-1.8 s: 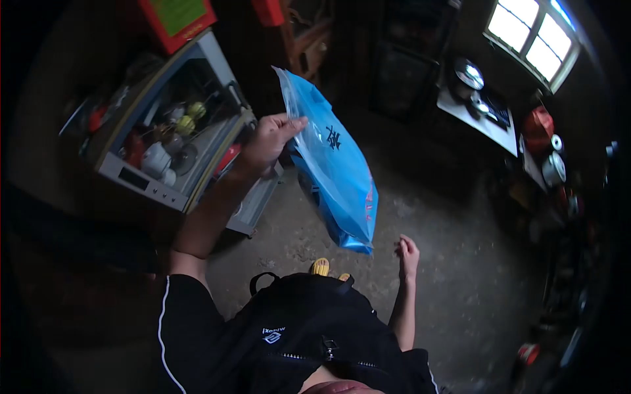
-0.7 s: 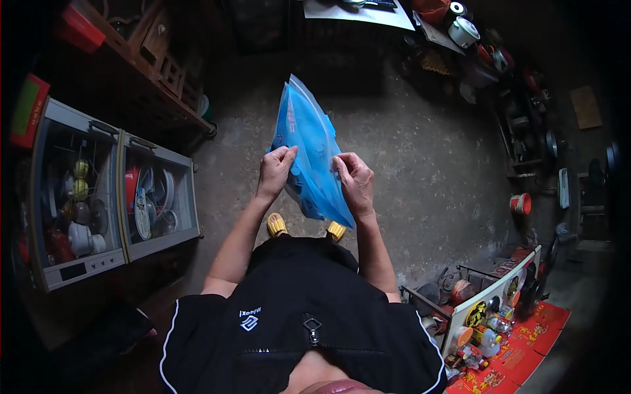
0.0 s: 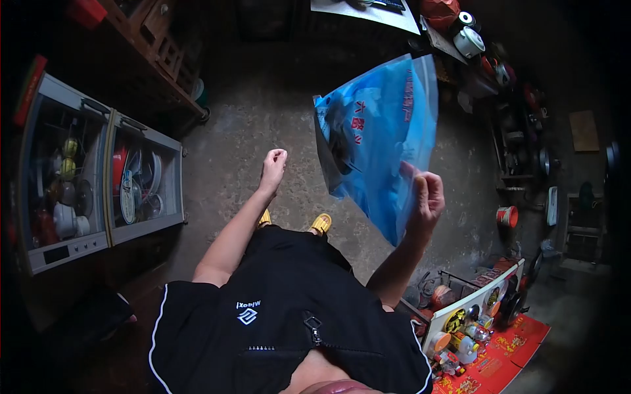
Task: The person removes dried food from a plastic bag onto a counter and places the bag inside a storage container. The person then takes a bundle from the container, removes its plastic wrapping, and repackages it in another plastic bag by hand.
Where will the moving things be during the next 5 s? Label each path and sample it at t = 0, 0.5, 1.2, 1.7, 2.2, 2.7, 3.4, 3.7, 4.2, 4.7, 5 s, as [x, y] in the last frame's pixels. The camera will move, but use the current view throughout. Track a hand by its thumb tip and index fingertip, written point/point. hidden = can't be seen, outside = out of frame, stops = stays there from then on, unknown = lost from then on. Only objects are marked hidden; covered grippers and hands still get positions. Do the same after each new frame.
blue printed seaweed bag: [380, 143] [431, 161] [440, 177] [426, 176] [416, 178] [404, 175] [271, 126] [246, 129] [273, 118] [291, 145] [311, 130]
clear zip bag with dried seaweed: [404, 148] [451, 172] [456, 189] [444, 190] [442, 190] [452, 201] [471, 248] [462, 248] [417, 247] [408, 243] [414, 238]
left hand: [284, 151]/[286, 152] [326, 158]/[336, 159] [341, 169]/[346, 167] [335, 172]/[344, 173] [337, 176]/[342, 173] [324, 172]/[326, 173] [226, 160]/[228, 160] [221, 158]/[223, 158] [233, 147]/[235, 146] [254, 150]/[251, 147] [274, 136]/[274, 135]
right hand: [423, 178]/[416, 176] [487, 238]/[478, 235] [481, 245]/[471, 243] [483, 251]/[469, 253] [482, 245]/[473, 244] [488, 249]/[478, 243] [526, 276]/[528, 269] [499, 264]/[497, 257] [453, 258]/[450, 254] [439, 253]/[436, 252] [429, 247]/[435, 240]

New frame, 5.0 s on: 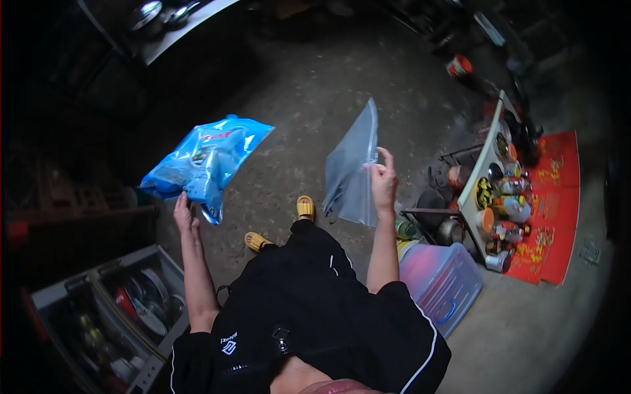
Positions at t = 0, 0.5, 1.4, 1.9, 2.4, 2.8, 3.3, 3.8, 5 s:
blue printed seaweed bag: [205, 160] [299, 80] [401, 77] [408, 83] [395, 38] [376, 32] [393, 38] [381, 47] [345, 55]
clear zip bag with dried seaweed: [353, 169] [357, 142] [416, 101] [410, 110] [429, 161] [427, 169] [422, 159] [426, 156] [419, 135]
left hand: [183, 192]/[186, 189] [272, 109]/[274, 103] [360, 21]/[352, 17] [387, 25]/[386, 27] [387, 9]/[385, 11] [370, 9]/[369, 11] [384, 10]/[383, 12] [366, 7]/[367, 8] [360, 26]/[356, 27]
right hand: [374, 165]/[376, 154] [379, 126]/[361, 128] [419, 81]/[417, 83] [427, 102]/[424, 104] [433, 164]/[435, 162] [435, 178]/[435, 177] [431, 168]/[430, 167] [433, 165]/[433, 163] [425, 143]/[424, 143]

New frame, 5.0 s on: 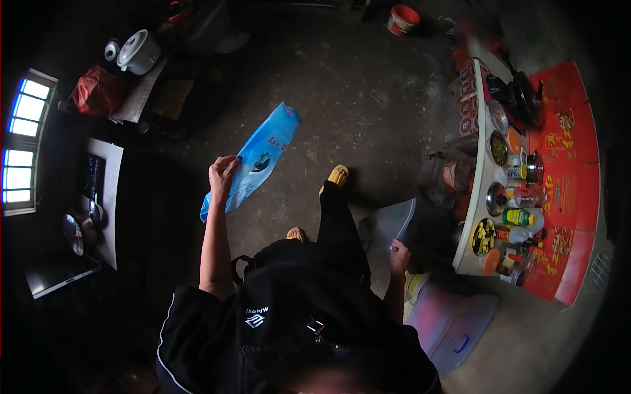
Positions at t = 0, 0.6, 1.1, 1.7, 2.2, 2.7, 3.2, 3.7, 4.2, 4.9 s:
blue printed seaweed bag: [256, 161] [282, 84] [344, 26] [409, 2] [422, 13] [427, 25] [433, 28] stops
clear zip bag with dried seaweed: [386, 231] [405, 120] [423, 84] [437, 70] [450, 45] [451, 32] [456, 17] [448, 4] outside outside
left hand: [237, 160]/[235, 159] [282, 52]/[279, 52] outside outside outside [444, 19]/[446, 18] [451, 13]/[447, 13] [447, 0]/[444, 2] outside outside
right hand: [395, 244]/[394, 238] [416, 141]/[412, 138] [435, 100]/[431, 101] [444, 76]/[440, 76] [454, 50]/[450, 50] [453, 28]/[451, 29] [457, 16]/[456, 17] [444, 2]/[444, 4] outside outside

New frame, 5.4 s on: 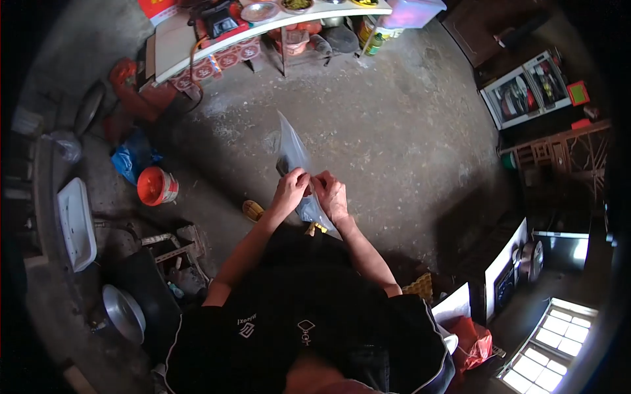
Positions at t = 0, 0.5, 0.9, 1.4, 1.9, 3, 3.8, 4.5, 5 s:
clear zip bag with dried seaweed: [301, 175] [389, 192] [427, 179] [457, 170] [477, 155] [475, 168] [496, 177] [521, 192] [522, 210]
round piece of dried seaweed: hidden hidden hidden hidden [405, 148] [471, 181] [507, 247] [503, 272] [492, 272]
left hand: [308, 174]/[304, 177] [344, 171]/[338, 173] [417, 153]/[410, 152] [454, 145]/[450, 141] [475, 124]/[468, 122] [478, 147]/[472, 144] [502, 153]/[497, 154] [526, 173]/[522, 174] [532, 190]/[530, 192]
right hand: [315, 179]/[317, 180] [438, 200]/[437, 203] [451, 201]/[456, 198] [400, 157]/[399, 156] [427, 140]/[423, 145] [474, 185]/[473, 179] [509, 250]/[509, 250] [501, 273]/[507, 273] [490, 262]/[498, 268]

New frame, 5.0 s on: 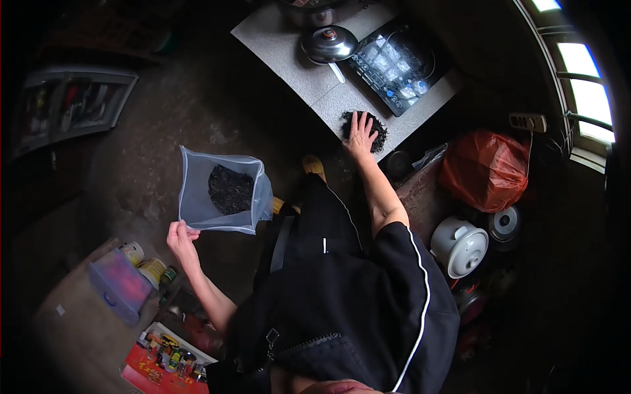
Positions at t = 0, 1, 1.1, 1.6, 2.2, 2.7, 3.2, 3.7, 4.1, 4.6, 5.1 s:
clear zip bag with dried seaweed: [224, 190] [220, 220] [228, 229] [234, 251] [235, 253] [254, 229] [242, 211] [231, 200] [213, 192] [173, 172] [156, 231]
left hand: [180, 220]/[188, 226] [190, 226]/[190, 231] [196, 229]/[195, 233] [191, 246]/[190, 253] [196, 247]/[195, 252] [206, 220]/[204, 226] [196, 211]/[198, 217] [186, 224]/[192, 230] [171, 232]/[182, 236] [142, 238]/[155, 244] [160, 268]/[157, 265]
right hand: [345, 142]/[356, 112] [230, 200]/[229, 198] [237, 187]/[236, 183] [267, 189]/[265, 178] [271, 189]/[271, 181] [272, 174]/[276, 168] [264, 198]/[265, 194] [361, 134]/[365, 132] [362, 132]/[368, 118] [233, 189]/[233, 154] [159, 198]/[158, 194]

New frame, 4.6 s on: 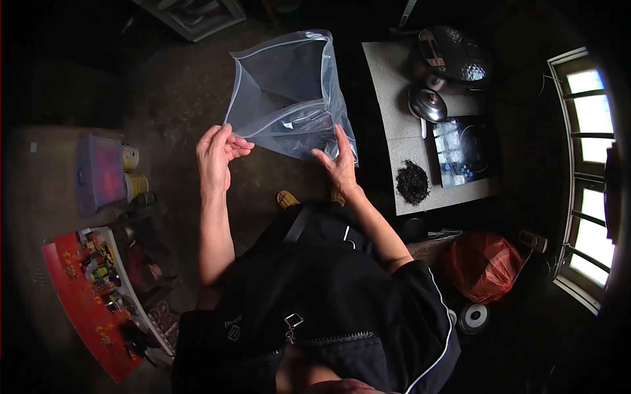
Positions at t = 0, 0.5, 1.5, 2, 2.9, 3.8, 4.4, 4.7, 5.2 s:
clear zip bag with dried seaweed: [293, 100] [234, 132] [136, 170] [118, 188] [102, 193] [97, 186] [77, 173] [63, 169] [63, 174]
translucent storage box lid with blue handle: [87, 174] [87, 174] [87, 174] [87, 174] [87, 174] [94, 180] [69, 176] [71, 180] [77, 179]
left hand: [225, 125]/[230, 139] [183, 173]/[180, 170] [126, 195]/[128, 189] [115, 209]/[115, 208] [100, 214]/[100, 215] [96, 192]/[96, 192] [78, 171]/[77, 168] [61, 177]/[59, 186] [59, 182]/[58, 190]
right hand: [316, 153]/[335, 128] [285, 105]/[284, 103] [142, 99]/[142, 101] [135, 139]/[136, 139] [111, 133]/[114, 133] [97, 134]/[101, 130] [65, 138]/[66, 139] [53, 147]/[54, 151] [64, 149]/[63, 153]

